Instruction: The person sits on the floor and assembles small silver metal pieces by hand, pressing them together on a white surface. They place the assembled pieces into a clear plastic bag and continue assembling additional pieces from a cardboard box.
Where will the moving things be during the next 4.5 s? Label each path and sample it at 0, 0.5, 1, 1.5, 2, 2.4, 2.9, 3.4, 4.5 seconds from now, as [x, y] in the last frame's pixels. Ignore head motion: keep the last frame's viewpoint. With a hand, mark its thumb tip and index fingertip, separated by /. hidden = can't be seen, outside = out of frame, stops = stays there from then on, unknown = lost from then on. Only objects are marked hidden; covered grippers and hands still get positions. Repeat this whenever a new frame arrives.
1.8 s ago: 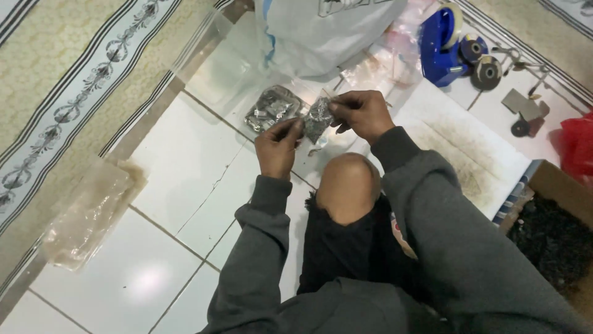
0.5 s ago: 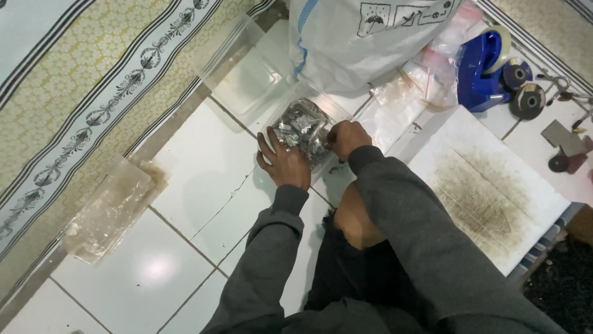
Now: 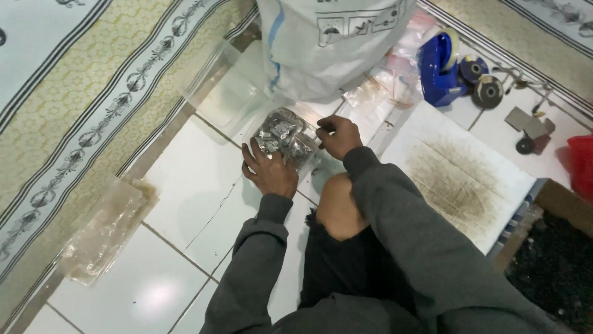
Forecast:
bunch of small silver metal pieces: hidden hidden hidden hidden hidden [508, 216] [515, 205] [550, 215] [466, 187]
left hand: [288, 162]/[282, 161] [452, 167]/[455, 166] [546, 261]/[535, 263] [487, 218]/[496, 233] [485, 222]/[491, 231] [495, 225]/[494, 211] [490, 205]/[485, 203] [542, 203]/[523, 203] [450, 188]/[466, 175]
right hand: [320, 133]/[319, 125] [472, 185]/[474, 173] [527, 233]/[533, 221] [509, 216]/[515, 191] [494, 210]/[496, 207] [503, 206]/[508, 202] [519, 206]/[526, 201] [559, 209]/[567, 207] [475, 195]/[474, 182]

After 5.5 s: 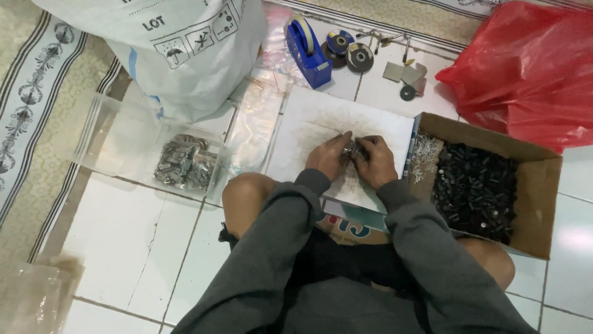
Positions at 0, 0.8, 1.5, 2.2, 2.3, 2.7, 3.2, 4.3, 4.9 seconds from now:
bunch of small silver metal pieces: hidden hidden [406, 150] [418, 144] [420, 143] [428, 150] [370, 157] [347, 157] hidden
left hand: [347, 157]/[350, 132] [400, 174]/[398, 176] [409, 174]/[402, 169] [425, 175]/[412, 163] [429, 176]/[414, 163] [420, 143]/[420, 150] [362, 152]/[368, 154] [344, 158]/[349, 148] [438, 189]/[440, 186]
right hand: [358, 157]/[356, 141] [399, 157]/[401, 144] [406, 150]/[404, 145] [423, 147]/[422, 142] [426, 148]/[426, 142] [437, 157]/[436, 151] [378, 163]/[373, 157] [356, 163]/[355, 152] [435, 148]/[438, 141]

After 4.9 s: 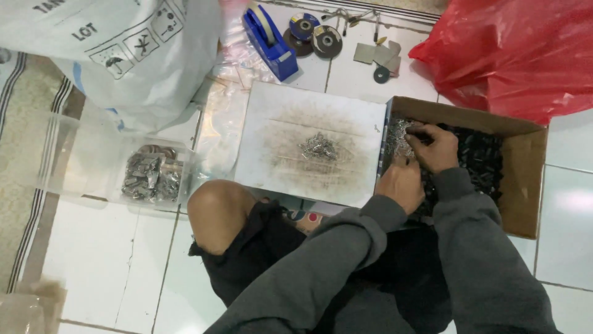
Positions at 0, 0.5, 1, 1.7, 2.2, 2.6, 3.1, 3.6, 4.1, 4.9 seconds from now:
bunch of small silver metal pieces: [318, 147] [318, 147] [318, 147] [318, 147] [318, 147] [318, 147] [318, 147] [329, 151] [340, 156] [330, 158]
bunch of small silver metal pieces: hidden hidden hidden [395, 147] [398, 140] [407, 137] [370, 143] [339, 150] hidden hidden
left hand: [411, 179]/[413, 176] [412, 161]/[398, 155] [389, 168]/[390, 170] [392, 150]/[398, 152] [391, 145]/[401, 145] [414, 155]/[410, 149] [358, 139]/[366, 144] [323, 150]/[325, 140] [337, 178]/[324, 136] [328, 172]/[330, 130]
right hand: [408, 136]/[411, 129] [398, 145]/[394, 128] [394, 140]/[387, 131] [392, 147]/[391, 139] [399, 142]/[399, 139] [413, 142]/[413, 140] [374, 150]/[371, 148] [360, 154]/[353, 146] [370, 162]/[364, 134] [336, 171]/[339, 140]

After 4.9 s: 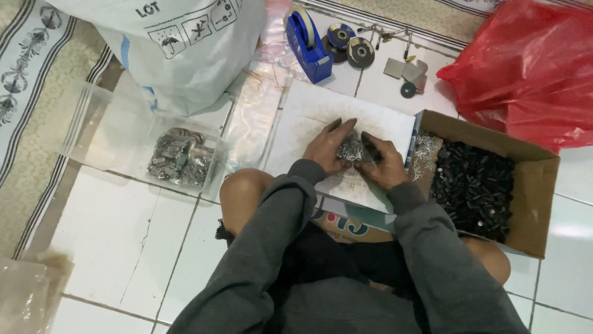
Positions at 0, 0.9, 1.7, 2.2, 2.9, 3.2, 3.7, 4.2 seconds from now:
bunch of small silver metal pieces: [352, 149] [353, 148] [357, 139] hidden hidden hidden hidden [354, 163]
small clear zip bag: hidden hidden hidden hidden [263, 69] [265, 71] [272, 86] [331, 125]
left hand: [348, 163]/[354, 121] [340, 154]/[355, 120] [351, 147]/[357, 125] [266, 85]/[259, 81] [257, 69]/[257, 68] [268, 85]/[266, 72] [275, 89]/[278, 96] [325, 138]/[323, 137]
right hand: [355, 163]/[361, 133] [357, 158]/[356, 142] [360, 138]/[359, 131] [273, 79]/[263, 74] [255, 58]/[266, 71] [268, 60]/[272, 65] [283, 102]/[286, 101] [336, 148]/[334, 139]

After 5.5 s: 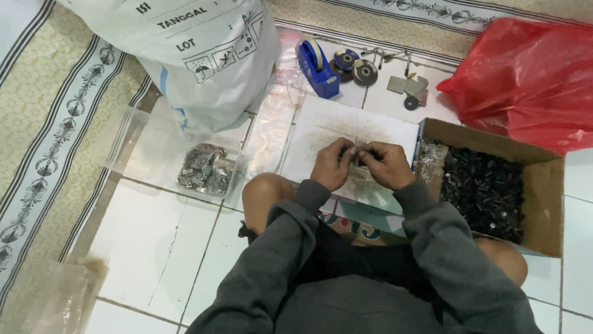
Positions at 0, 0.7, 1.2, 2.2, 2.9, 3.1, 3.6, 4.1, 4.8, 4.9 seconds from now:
left hand: [351, 146]/[353, 151] [352, 147]/[354, 149] [354, 154]/[356, 145] [354, 150]/[353, 148] [355, 157]/[349, 145] [363, 169]/[366, 126] [365, 163]/[370, 134] [363, 152]/[363, 142] [361, 159]/[363, 145] [356, 157]/[362, 142]
right hand: [362, 155]/[359, 156] [363, 147]/[360, 151] [367, 151]/[364, 152] [367, 145]/[364, 145] [370, 151]/[372, 148] [372, 154]/[372, 150] [368, 153]/[369, 152] [366, 153]/[369, 149] [366, 157]/[365, 155] [366, 155]/[364, 154]

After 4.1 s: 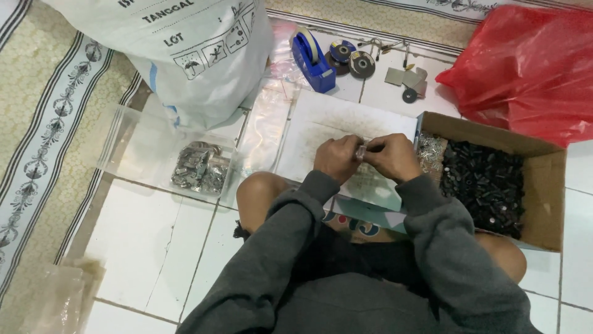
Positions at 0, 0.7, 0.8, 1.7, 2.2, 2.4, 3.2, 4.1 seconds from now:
small clear zip bag: [359, 151] [354, 149] [352, 148] [352, 143] [343, 132] [347, 133] [360, 136] [360, 134]
left hand: [359, 151]/[359, 141] [357, 158]/[360, 144] [352, 156]/[359, 141] [365, 156]/[360, 138] [351, 137]/[345, 127] [358, 136]/[350, 128] [368, 143]/[361, 130] [371, 136]/[364, 127]
right hand: [362, 152]/[365, 148] [363, 157]/[361, 154] [363, 155]/[360, 154] [360, 146]/[357, 148] [357, 159]/[355, 146] [364, 158]/[358, 151] [370, 135]/[374, 124] [375, 130]/[372, 117]

